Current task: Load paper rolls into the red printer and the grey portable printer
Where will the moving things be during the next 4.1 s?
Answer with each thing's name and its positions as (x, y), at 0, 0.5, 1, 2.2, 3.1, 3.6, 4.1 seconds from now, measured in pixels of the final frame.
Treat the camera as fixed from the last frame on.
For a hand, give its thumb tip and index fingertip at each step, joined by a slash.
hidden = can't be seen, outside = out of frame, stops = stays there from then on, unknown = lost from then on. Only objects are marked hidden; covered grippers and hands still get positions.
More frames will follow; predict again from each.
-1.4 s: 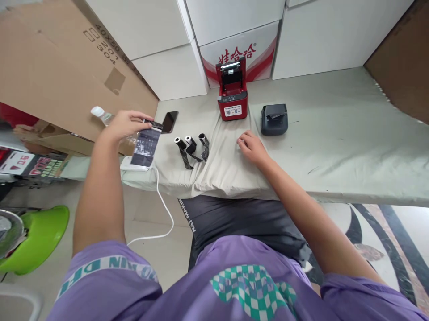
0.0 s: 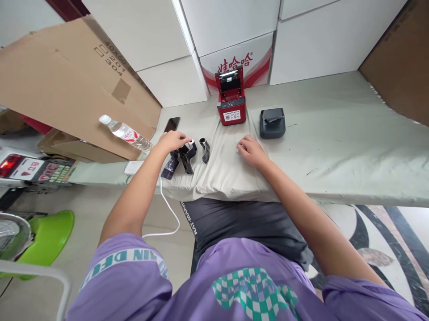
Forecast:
black paper roll with white end: (184, 149) (182, 146) (170, 123) (219, 85) (229, 89) (231, 88) hidden
left hand: (190, 139)/(185, 143) (184, 149)/(184, 143) (167, 129)/(163, 120) (224, 90)/(219, 90) (230, 104)/(229, 96) (230, 91)/(225, 94) unknown

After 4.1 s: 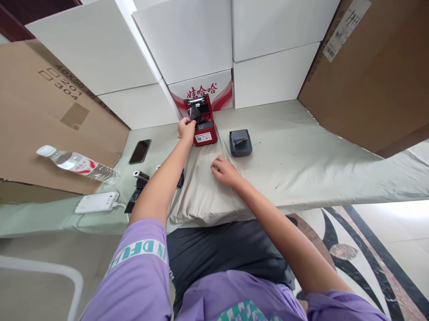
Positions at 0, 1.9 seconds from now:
right hand: (212, 169)/(211, 171) (186, 107)/(192, 108)

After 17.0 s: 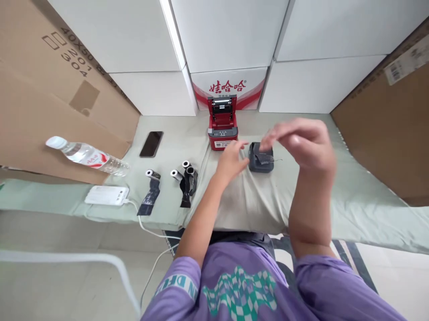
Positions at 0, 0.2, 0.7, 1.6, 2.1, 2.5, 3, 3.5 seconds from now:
left hand: (244, 157)/(247, 144) (256, 161)/(254, 144) (249, 157)/(251, 149) (245, 161)/(247, 154) (246, 161)/(248, 154) (243, 159)/(248, 155) (244, 158)/(248, 152) (245, 159)/(248, 150)
right hand: (263, 144)/(262, 146) (264, 141)/(264, 142) (272, 140)/(268, 142) (274, 140)/(274, 137) (274, 140)/(276, 137) (275, 140)/(276, 138) (273, 141)/(275, 138) (270, 148)/(273, 138)

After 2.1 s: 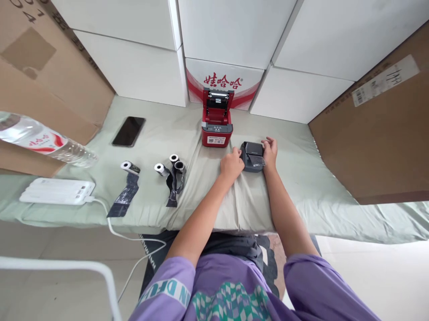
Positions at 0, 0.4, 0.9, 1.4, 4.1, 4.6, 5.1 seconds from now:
right hand: (265, 141)/(266, 138) (266, 141)/(266, 139) (264, 142)/(265, 140) (262, 148)/(264, 139) (259, 151)/(262, 136) (257, 153)/(262, 135) (262, 152)/(262, 140)

